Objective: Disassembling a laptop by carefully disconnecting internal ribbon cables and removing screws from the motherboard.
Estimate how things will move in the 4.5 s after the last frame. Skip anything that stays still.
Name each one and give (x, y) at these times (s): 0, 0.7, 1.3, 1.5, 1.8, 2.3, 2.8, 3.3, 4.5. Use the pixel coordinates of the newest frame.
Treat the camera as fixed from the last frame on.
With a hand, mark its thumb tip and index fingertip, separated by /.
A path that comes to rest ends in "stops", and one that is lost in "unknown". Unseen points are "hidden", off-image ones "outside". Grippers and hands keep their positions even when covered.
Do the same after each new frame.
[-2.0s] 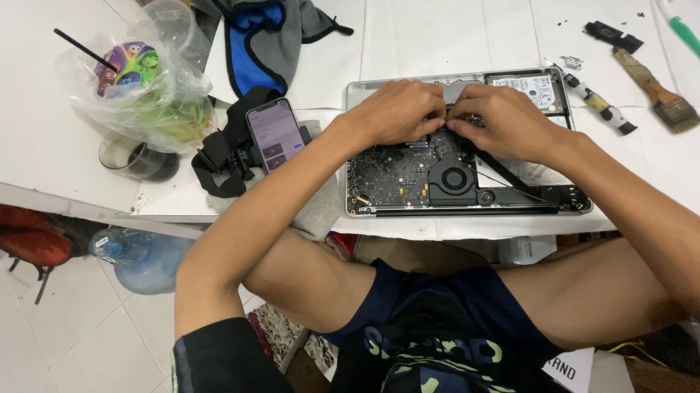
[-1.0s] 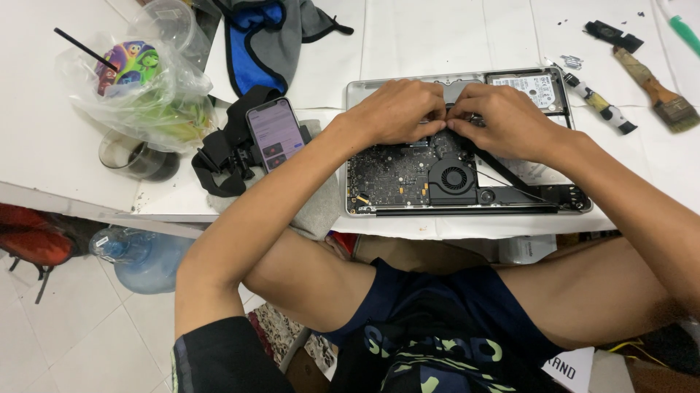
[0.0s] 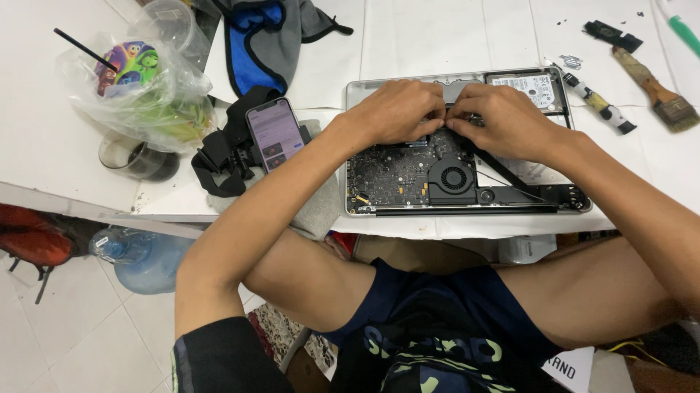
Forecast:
left hand: (436, 122)/(435, 123) (436, 120)/(436, 120) (437, 119)/(436, 122) (437, 119)/(436, 122) (437, 118)/(436, 121) (465, 175)/(457, 144) (468, 175)/(460, 146) (468, 170)/(459, 141) (467, 169)/(460, 142)

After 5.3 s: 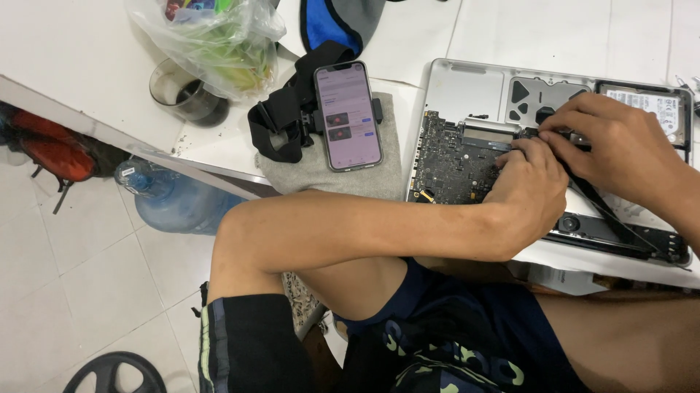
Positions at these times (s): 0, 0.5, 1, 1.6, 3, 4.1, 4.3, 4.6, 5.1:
left hand: (549, 191)/(549, 155) (552, 187)/(549, 154) (553, 188)/(550, 155) (553, 187)/(549, 155) (554, 186)/(549, 155) (525, 182)/(535, 165) (531, 138)/(521, 132) (532, 131)/(530, 122) (532, 129)/(532, 129)
right hand: (547, 138)/(546, 126) (546, 138)/(545, 126) (546, 138)/(545, 126) (547, 138)/(543, 127) (546, 138)/(544, 127) (524, 108)/(517, 97) (573, 119)/(559, 104) (560, 140)/(553, 131) (548, 138)/(544, 129)

